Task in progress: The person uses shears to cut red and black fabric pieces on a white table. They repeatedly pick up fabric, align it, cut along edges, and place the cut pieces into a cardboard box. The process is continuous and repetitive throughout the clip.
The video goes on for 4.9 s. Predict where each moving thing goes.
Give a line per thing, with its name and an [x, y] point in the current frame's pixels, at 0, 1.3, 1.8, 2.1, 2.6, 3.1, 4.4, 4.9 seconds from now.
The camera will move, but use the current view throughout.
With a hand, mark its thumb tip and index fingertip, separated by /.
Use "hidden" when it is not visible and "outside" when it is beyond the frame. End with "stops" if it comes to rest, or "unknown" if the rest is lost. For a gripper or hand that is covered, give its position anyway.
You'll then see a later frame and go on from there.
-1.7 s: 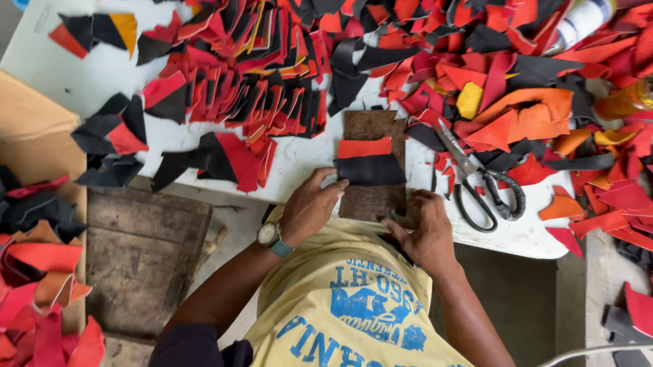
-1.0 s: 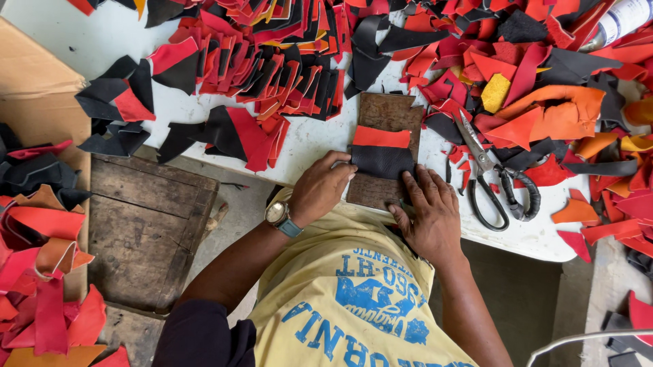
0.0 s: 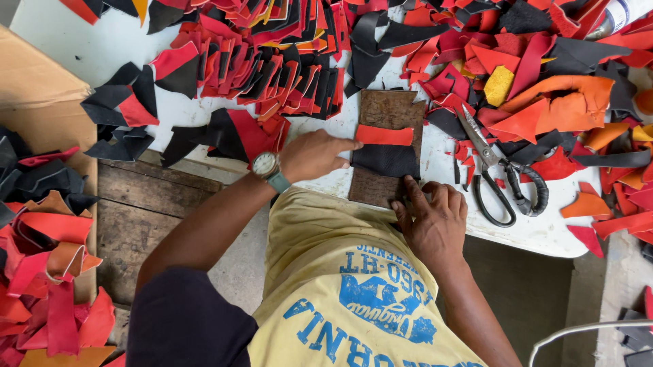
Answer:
black leather panel with red strip: [385, 152] [425, 127] [418, 82] [452, 64] [464, 72] [464, 104] [376, 128] [370, 123]
black-handled shears: [493, 163] [489, 157] [538, 192] [457, 170] [448, 172] [463, 170] [555, 181] [588, 192]
left hand: [348, 166]/[363, 145] [414, 144]/[422, 126] [416, 118]/[419, 91] [439, 112]/[444, 77] [451, 118]/[460, 81] [447, 143]/[456, 111] [394, 164]/[365, 113] [413, 114]/[413, 97]
right hand: [395, 204]/[407, 178] [474, 172]/[483, 161] [486, 208]/[496, 193] [421, 187]/[421, 187] [412, 184]/[411, 194] [421, 183]/[420, 183] [523, 212]/[562, 202] [472, 98]/[486, 101]

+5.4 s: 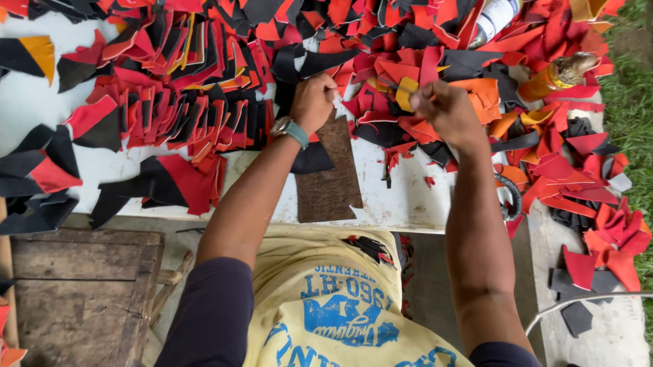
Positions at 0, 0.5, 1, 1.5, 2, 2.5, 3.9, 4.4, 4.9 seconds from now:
black leather panel with red strip: [311, 153] [311, 153] [311, 153] [301, 151] [297, 161] stops
left hand: [339, 83]/[340, 83] [356, 130]/[363, 124] [344, 134]/[349, 125] [335, 189]/[331, 154] [327, 142]/[327, 124] [327, 107]/[340, 101] [311, 96]/[311, 95] [311, 91]/[312, 89] [371, 168]/[377, 151]
right hand: [416, 102]/[412, 103] [405, 165]/[397, 153] [425, 157]/[417, 144] [390, 188]/[389, 175] [353, 136]/[353, 120] [350, 127]/[351, 110] [395, 132]/[394, 130] [389, 155]/[366, 140] [373, 187]/[363, 157]

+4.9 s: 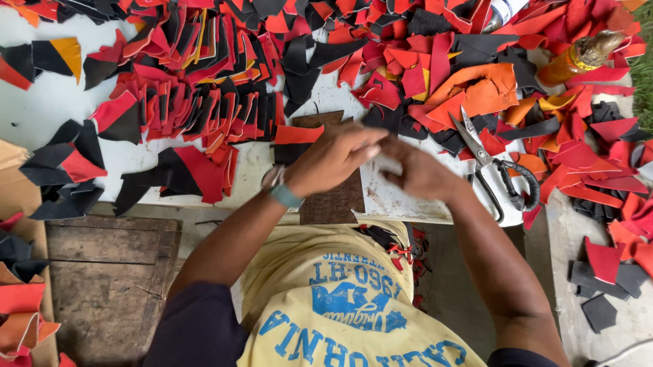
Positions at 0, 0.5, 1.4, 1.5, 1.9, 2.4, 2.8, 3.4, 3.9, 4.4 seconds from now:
black leather panel with red strip: [298, 145] [298, 152] [317, 163] [319, 163] [314, 162] [314, 163] [316, 164] [326, 160] stops
left hand: [378, 157]/[385, 139] [300, 173]/[276, 143] [297, 164]/[286, 148] [298, 162]/[285, 145] [299, 179]/[298, 159] [299, 188]/[301, 164] [299, 189]/[299, 171] [326, 180]/[328, 168] [336, 199]/[339, 169] [340, 202]/[340, 170]
right hand: [382, 176]/[371, 147] [380, 201]/[382, 173] [347, 220]/[350, 200] [343, 221]/[348, 193] [331, 222]/[337, 184] [336, 221]/[339, 187] [336, 220]/[341, 183] [341, 224]/[340, 187] [358, 225]/[354, 205] [577, 148]/[590, 135]

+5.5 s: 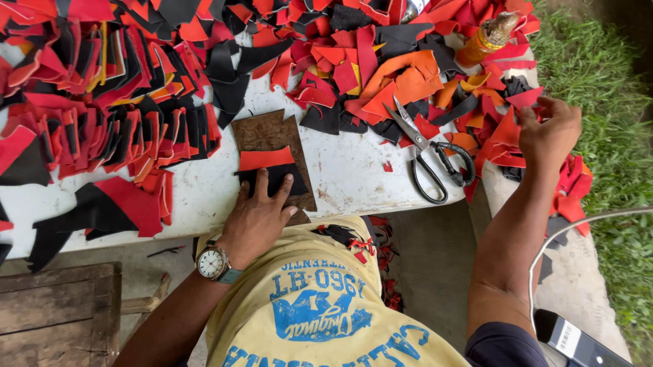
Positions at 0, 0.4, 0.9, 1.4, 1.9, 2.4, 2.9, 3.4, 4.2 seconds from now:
red triangular leather piece: hidden hidden hidden hidden hidden hidden [344, 64] [362, 121] [335, 211]
long crimson leather scrap: [365, 55] [365, 55] [371, 29] [368, 33] [415, 78] [397, 95] stops
left hand: [295, 209]/[289, 175] [296, 208]/[289, 175] [298, 208]/[291, 174] [297, 208]/[291, 174] [298, 208]/[290, 174] [299, 208]/[292, 174] [325, 213]/[295, 173] [293, 208]/[289, 197] [243, 174]/[236, 174]
right hand: [525, 112]/[539, 102] [402, 94]/[408, 86] [364, 41]/[378, 38] [386, 36]/[386, 29] [438, 62]/[433, 52] [365, 40]/[370, 41] [355, 60]/[367, 52] [373, 103]/[373, 102] [331, 200]/[309, 168]

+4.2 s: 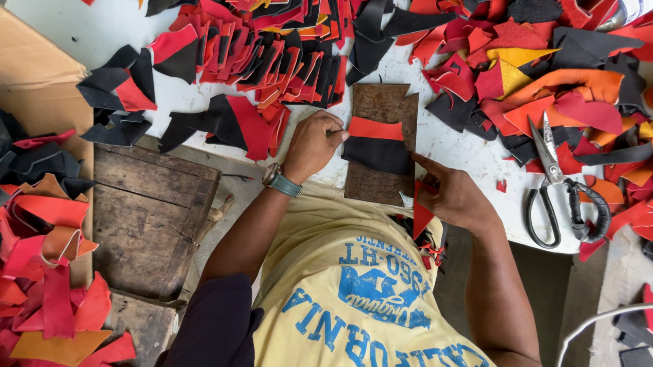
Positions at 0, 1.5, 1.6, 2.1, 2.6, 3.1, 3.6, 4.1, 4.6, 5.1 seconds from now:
red triangular leather piece: [422, 207] [413, 143] [414, 143] [414, 145] [413, 140] [414, 141] [413, 140] [414, 141] [413, 143] [411, 146]
left hand: [347, 135]/[340, 133] [395, 171]/[398, 145] [396, 171]/[399, 145] [393, 174]/[403, 155] [393, 171]/[400, 156] [347, 161]/[339, 134] [344, 170]/[347, 140] stops
right hand: [424, 195]/[414, 154] [419, 134]/[423, 124] [420, 135]/[422, 125] [419, 138]/[424, 128] [416, 158]/[408, 152] [413, 171]/[406, 154] [414, 171]/[407, 154] [413, 171]/[410, 150] [411, 171]/[410, 151] [419, 165]/[414, 143]

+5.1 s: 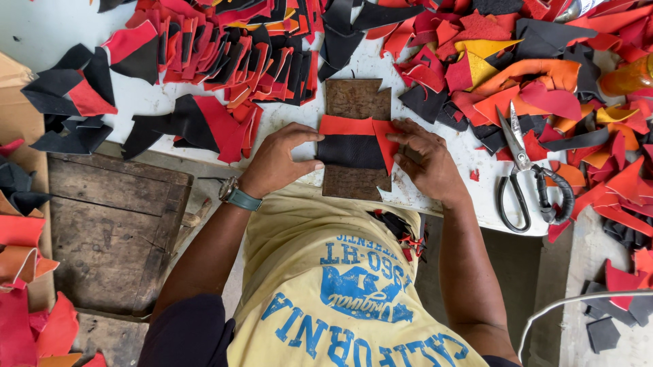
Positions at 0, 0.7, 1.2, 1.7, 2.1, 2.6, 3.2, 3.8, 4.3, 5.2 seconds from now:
left hand: [320, 167]/[322, 138] [319, 166]/[320, 136] [320, 167]/[320, 137] [321, 170]/[322, 136] [321, 169]/[322, 136] [322, 171]/[323, 134] [305, 129]/[302, 112] [294, 169]/[297, 156] [301, 171]/[302, 164] [349, 220]/[362, 172]
right hand: [395, 159]/[389, 137] [392, 159]/[398, 124] [391, 149]/[404, 113] [393, 144]/[402, 116] [394, 131]/[402, 122] [394, 124]/[401, 113] [434, 153]/[436, 149] [384, 205]/[389, 190] [394, 203]/[393, 194] [385, 158]/[392, 134]

